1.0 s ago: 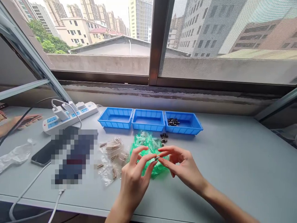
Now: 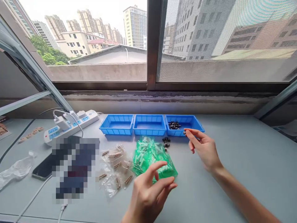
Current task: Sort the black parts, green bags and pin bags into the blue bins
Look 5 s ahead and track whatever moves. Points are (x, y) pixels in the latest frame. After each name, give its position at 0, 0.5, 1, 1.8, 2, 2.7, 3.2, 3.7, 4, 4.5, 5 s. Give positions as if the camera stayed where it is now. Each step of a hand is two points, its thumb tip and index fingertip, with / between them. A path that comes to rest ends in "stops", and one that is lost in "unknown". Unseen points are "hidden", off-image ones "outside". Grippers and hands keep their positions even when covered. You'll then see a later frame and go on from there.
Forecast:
small black part: hidden hidden hidden hidden hidden (167, 148) (168, 147) (167, 146) (170, 145) (164, 167) (161, 166)
left hand: (171, 181)/(173, 181) (171, 188)/(168, 191) (169, 183)/(167, 189) (168, 179)/(170, 180) (164, 175)/(170, 175) (165, 175)/(169, 178) (170, 180)/(169, 184) (168, 178)/(169, 183) (168, 175)/(167, 172) (163, 169)/(161, 169) (156, 168)/(162, 162)
right hand: (185, 130)/(182, 132) (182, 131)/(182, 130) (183, 130)/(182, 130) (181, 137)/(178, 132) (174, 147)/(169, 146) (171, 150)/(170, 151) (173, 147)/(168, 149) (171, 148)/(167, 147) (173, 147)/(168, 144) (163, 169)/(161, 161) (162, 170)/(158, 162)

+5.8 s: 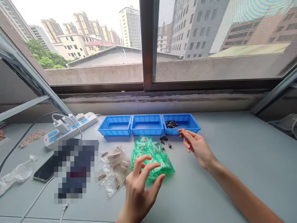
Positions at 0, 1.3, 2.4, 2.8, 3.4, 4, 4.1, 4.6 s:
small black part: (170, 146) (170, 146) (170, 149) (156, 165) (164, 147) hidden hidden hidden
left hand: (157, 172)/(159, 167) (159, 173)/(163, 170) (163, 173)/(160, 179) (158, 170)/(159, 167) (152, 167)/(153, 162) (152, 167)/(156, 162) (153, 168)/(158, 164) (159, 170)/(158, 159)
right hand: (181, 129)/(177, 134) (182, 129)/(182, 129) (171, 148)/(170, 150) (157, 167)/(155, 156) (164, 144)/(161, 147) (177, 131)/(175, 126) (171, 138)/(169, 135) (163, 149)/(163, 150)

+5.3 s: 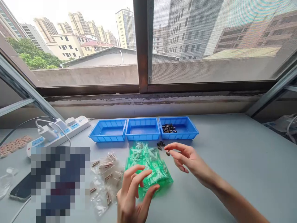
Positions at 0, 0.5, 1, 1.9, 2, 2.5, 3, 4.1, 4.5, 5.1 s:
small black part: hidden (160, 147) (160, 149) (160, 182) (160, 181) (174, 145) (182, 135) (181, 133) (186, 132) (176, 138)
left hand: (152, 183)/(153, 177) (154, 184)/(161, 186) (163, 192)/(160, 195) (150, 184)/(158, 182) (151, 184)/(159, 182) (151, 182)/(158, 184) (155, 186)/(158, 186) (150, 184)/(154, 189) (153, 184)/(156, 185) (152, 181)/(158, 182)
right hand: (167, 151)/(164, 153) (177, 134)/(174, 130) (163, 152)/(158, 152) (159, 189)/(155, 174) (158, 190)/(157, 174) (172, 143)/(170, 145) (179, 134)/(179, 136) (180, 133)/(179, 133) (185, 131)/(184, 131) (176, 140)/(174, 138)

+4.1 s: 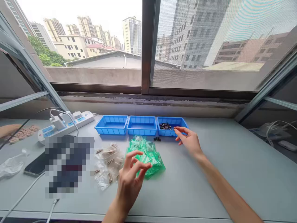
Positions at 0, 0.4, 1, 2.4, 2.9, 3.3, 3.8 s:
small black part: hidden hidden hidden (164, 140) (164, 140) (162, 145) (159, 146)
left hand: (145, 163)/(149, 167) (148, 164)/(151, 165) (148, 163)/(152, 164) (154, 166)/(153, 166) (152, 164)/(153, 162) (151, 165)/(154, 164) (150, 162)/(153, 161)
right hand: (174, 128)/(173, 130) (177, 127)/(178, 128) (170, 133)/(168, 133) (164, 140)/(162, 139) (163, 143)/(161, 139) (162, 146)/(158, 142) (157, 148)/(156, 145)

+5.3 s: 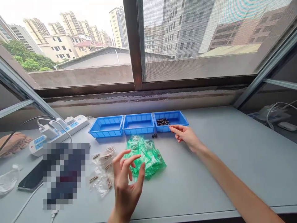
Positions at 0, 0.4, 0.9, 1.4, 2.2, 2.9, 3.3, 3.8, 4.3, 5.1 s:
small black part: hidden hidden (159, 140) (151, 155) (161, 135) hidden hidden hidden hidden hidden
small black part: hidden hidden hidden hidden hidden (160, 137) (160, 137) (156, 141) (149, 165) (162, 138)
left hand: (140, 163)/(141, 157) (142, 164)/(144, 157) (144, 165)/(147, 160) (145, 165)/(148, 158) (142, 164)/(147, 164) (145, 170)/(150, 172) (146, 168)/(149, 170) (150, 167)/(152, 167) (145, 167)/(150, 164) (144, 165)/(149, 166)
right hand: (168, 127)/(167, 126) (162, 138)/(157, 134) (161, 141)/(158, 142) (150, 156)/(147, 148) (160, 134)/(159, 138) (169, 127)/(169, 119) (162, 136)/(160, 131) (158, 142)/(155, 143) (149, 169)/(148, 158) (160, 135)/(159, 138)

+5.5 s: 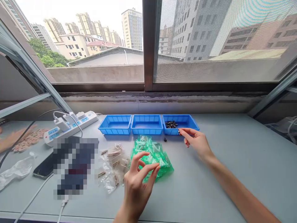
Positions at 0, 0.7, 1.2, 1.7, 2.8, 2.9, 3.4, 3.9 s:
small black part: (165, 140) (165, 140) (165, 141) (164, 150) (156, 162) (155, 161) (162, 147) (170, 137)
left hand: (153, 166)/(158, 166) (155, 166)/(159, 169) (159, 169)/(158, 174) (155, 167)/(158, 161) (152, 165)/(155, 163) (150, 165)/(154, 161) (155, 167)/(157, 171) (153, 168)/(157, 173)
right hand: (177, 129)/(178, 132) (170, 142)/(164, 140) (169, 144)/(163, 142) (164, 153)/(164, 147) (155, 165)/(156, 158) (155, 165)/(156, 158) (162, 145)/(159, 148) (172, 133)/(167, 139)

